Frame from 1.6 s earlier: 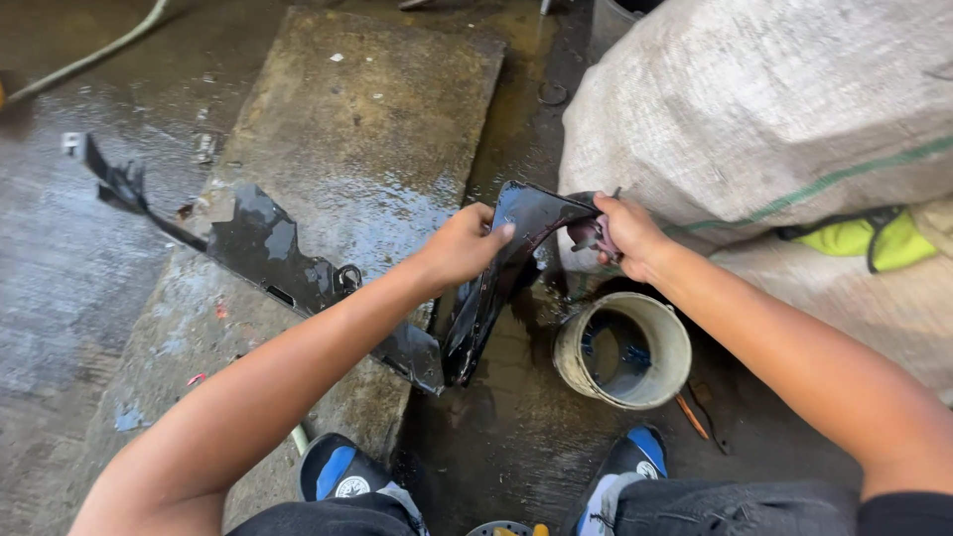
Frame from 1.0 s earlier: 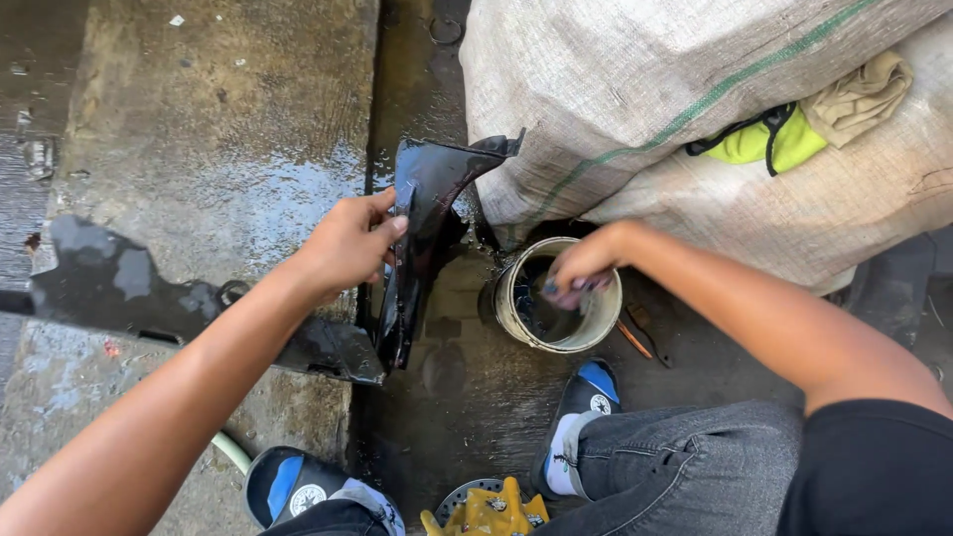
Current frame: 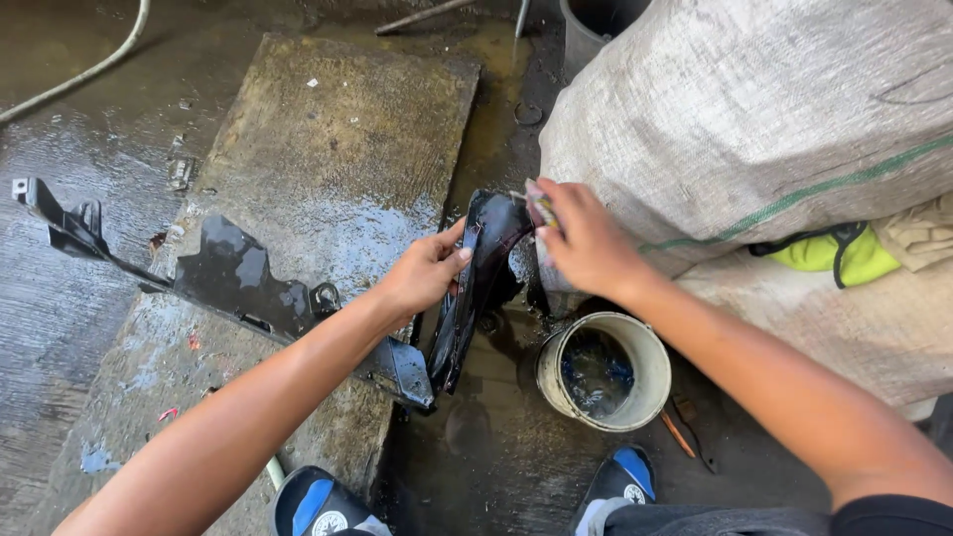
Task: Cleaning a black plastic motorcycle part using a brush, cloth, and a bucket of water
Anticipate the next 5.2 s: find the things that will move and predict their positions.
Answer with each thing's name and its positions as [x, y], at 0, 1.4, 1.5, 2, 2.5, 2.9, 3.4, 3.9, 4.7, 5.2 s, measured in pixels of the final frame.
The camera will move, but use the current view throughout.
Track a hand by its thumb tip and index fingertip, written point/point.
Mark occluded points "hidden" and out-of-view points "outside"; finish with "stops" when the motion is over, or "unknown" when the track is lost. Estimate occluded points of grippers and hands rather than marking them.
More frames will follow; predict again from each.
small pink cloth: [539, 211] [483, 291] [471, 324] [447, 332] [446, 337] [468, 281] [499, 202] [466, 222] [506, 212] [527, 207]
right hand: [548, 230]/[529, 184] [493, 294]/[468, 275] [488, 329]/[457, 317] [476, 322]/[437, 323] [459, 352]/[430, 358] [482, 279]/[457, 274] [507, 213]/[493, 183] [461, 264]/[448, 224] [462, 242]/[450, 199] [521, 190]/[518, 192]

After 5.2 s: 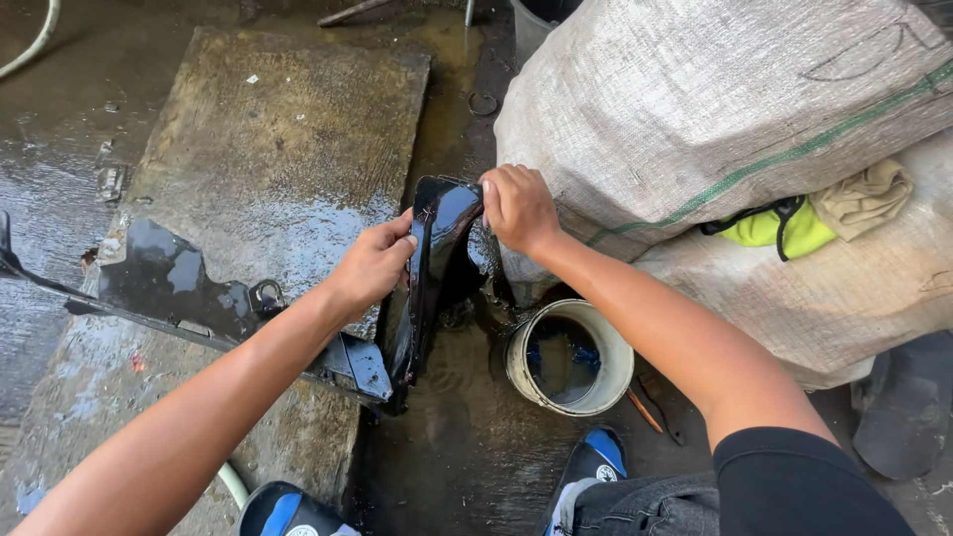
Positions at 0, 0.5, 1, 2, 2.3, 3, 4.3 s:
black plastic motorcycle panel: [238, 313] [247, 314] [290, 333] [372, 304] [396, 303] [374, 303] [369, 309]
small pink cloth: [487, 197] [446, 192] [424, 216] [583, 326] [549, 317] [412, 278] [405, 304]
left hand: [411, 243]/[420, 217] [415, 244]/[424, 215] [330, 268]/[305, 270] [367, 270]/[323, 286] [395, 344]/[351, 285] [377, 332]/[324, 281] [373, 334]/[325, 285]
right hand: [480, 179]/[477, 181] [448, 184]/[440, 166] [422, 272]/[407, 226] [596, 355]/[580, 330] [585, 363]/[559, 333] [417, 309]/[392, 257] [413, 292]/[397, 292]

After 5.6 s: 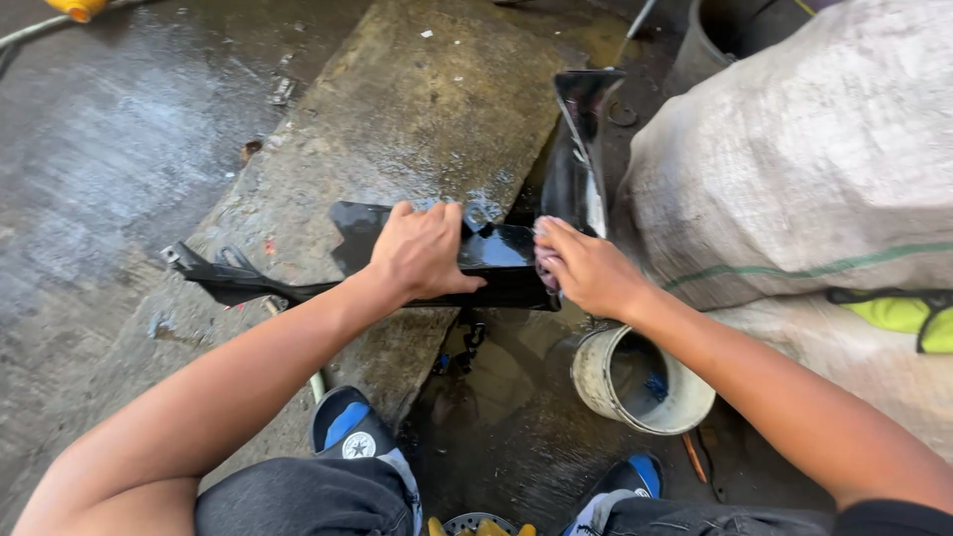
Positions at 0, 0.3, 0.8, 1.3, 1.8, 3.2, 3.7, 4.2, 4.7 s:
black plastic motorcycle panel: [488, 256] [489, 261] [492, 255] [496, 255] [500, 254] [559, 257] [565, 264] [547, 280] [532, 297]
small pink cloth: [545, 261] [565, 268] [556, 250] [558, 242] [578, 247] [684, 247] [639, 387] [635, 372] [555, 298]
left hand: [479, 284]/[449, 225] [477, 284]/[447, 226] [483, 282]/[452, 225] [489, 281]/[455, 224] [490, 283]/[457, 227] [571, 219]/[536, 211] [563, 262]/[563, 254] [534, 284]/[537, 285] [461, 300]/[464, 301]
right hand: [549, 263]/[543, 235] [572, 278]/[560, 244] [552, 269]/[552, 260] [544, 272]/[544, 265] [568, 276]/[567, 269] [664, 260]/[670, 234] [644, 406]/[636, 386] [648, 384]/[630, 373] [574, 310]/[541, 288]

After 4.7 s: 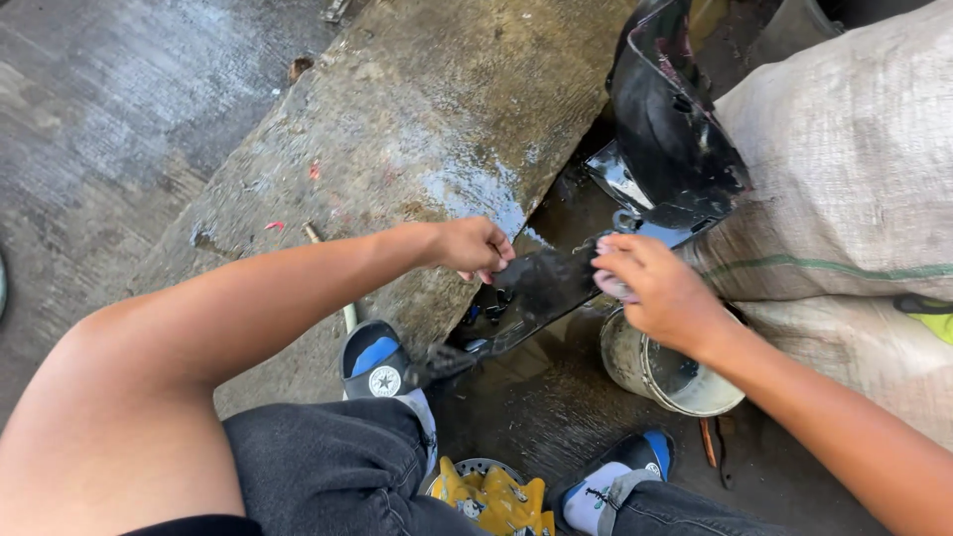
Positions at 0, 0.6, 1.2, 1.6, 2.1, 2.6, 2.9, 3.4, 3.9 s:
black plastic motorcycle panel: [581, 268] [597, 254] [607, 243] [609, 248] [603, 256] [592, 261] [604, 249] [592, 264] [587, 263]
small pink cloth: [612, 272] [514, 277] [524, 254] [556, 261] [494, 278] [496, 288] [549, 252] [637, 253] [605, 275]
left hand: [505, 262]/[507, 263] [491, 265]/[497, 259] [489, 264]/[497, 260] [484, 261]/[493, 260] [493, 242]/[500, 266] [493, 232]/[501, 270] [509, 286]/[499, 278] stops
right hand: [630, 287]/[599, 260] [525, 319]/[506, 289] [524, 287]/[506, 257] [553, 300]/[541, 265] [504, 310]/[482, 287] [524, 322]/[497, 305] [547, 294]/[535, 261] [636, 276]/[625, 251] [597, 303]/[587, 293]

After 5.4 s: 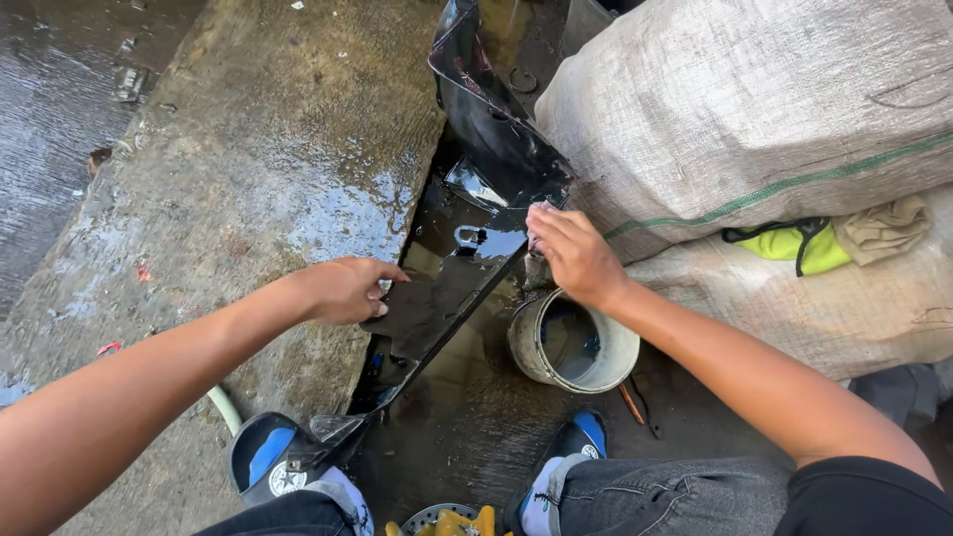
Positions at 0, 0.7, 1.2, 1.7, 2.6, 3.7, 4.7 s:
black plastic motorcycle panel: [462, 271] [473, 252] [489, 250] [506, 256] [489, 157] [507, 171] [504, 164]
small pink cloth: [538, 228] [610, 235] [609, 327] [608, 322] hidden [468, 331] [445, 308]
left hand: [385, 309]/[402, 282] [450, 296]/[427, 285] [466, 303]/[448, 292] [478, 313]/[461, 307] [487, 189]/[465, 179] [504, 190]/[482, 188] [500, 193]/[478, 190]
right hand: [527, 244]/[520, 225] [609, 219]/[589, 218] [592, 329]/[588, 328] [591, 332]/[590, 323] [578, 353]/[556, 327] [476, 353]/[464, 342] [446, 314]/[443, 305]

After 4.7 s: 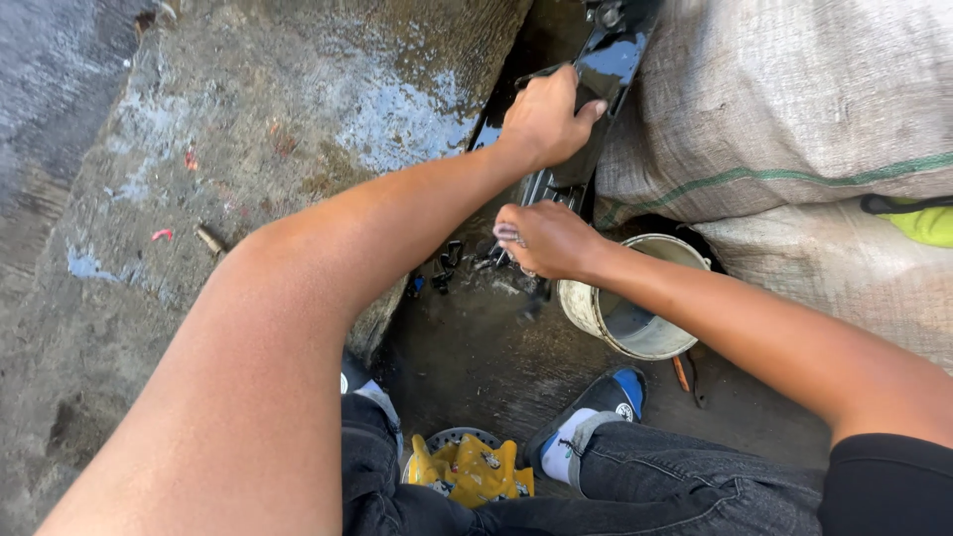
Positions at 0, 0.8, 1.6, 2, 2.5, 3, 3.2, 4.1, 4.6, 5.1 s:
black plastic motorcycle panel: [608, 71] [568, 70] [564, 65] [553, 55] [539, 66] [568, 83] [570, 119] [491, 139] [494, 131] [489, 126]
small pink cloth: [509, 238] [555, 271] [499, 296] [534, 224] [517, 158] [674, 86] [694, 177] [649, 254] [634, 280] [540, 111]
left hand: [595, 109]/[567, 103] [549, 95]/[521, 88] [550, 93]/[522, 89] [527, 81]/[508, 103] [506, 73]/[499, 107] [540, 96]/[491, 126] [494, 112]/[475, 139] [381, 135]/[374, 110] [422, 99]/[408, 72] [404, 80]/[420, 102]
right hand: [510, 246]/[508, 235] [549, 277]/[547, 258] [507, 297]/[501, 289] [543, 241]/[526, 222] [536, 153]/[518, 146] [658, 104]/[661, 73] [691, 177]/[675, 163] [628, 272]/[621, 239] [645, 292]/[636, 273] [548, 141]/[512, 97]

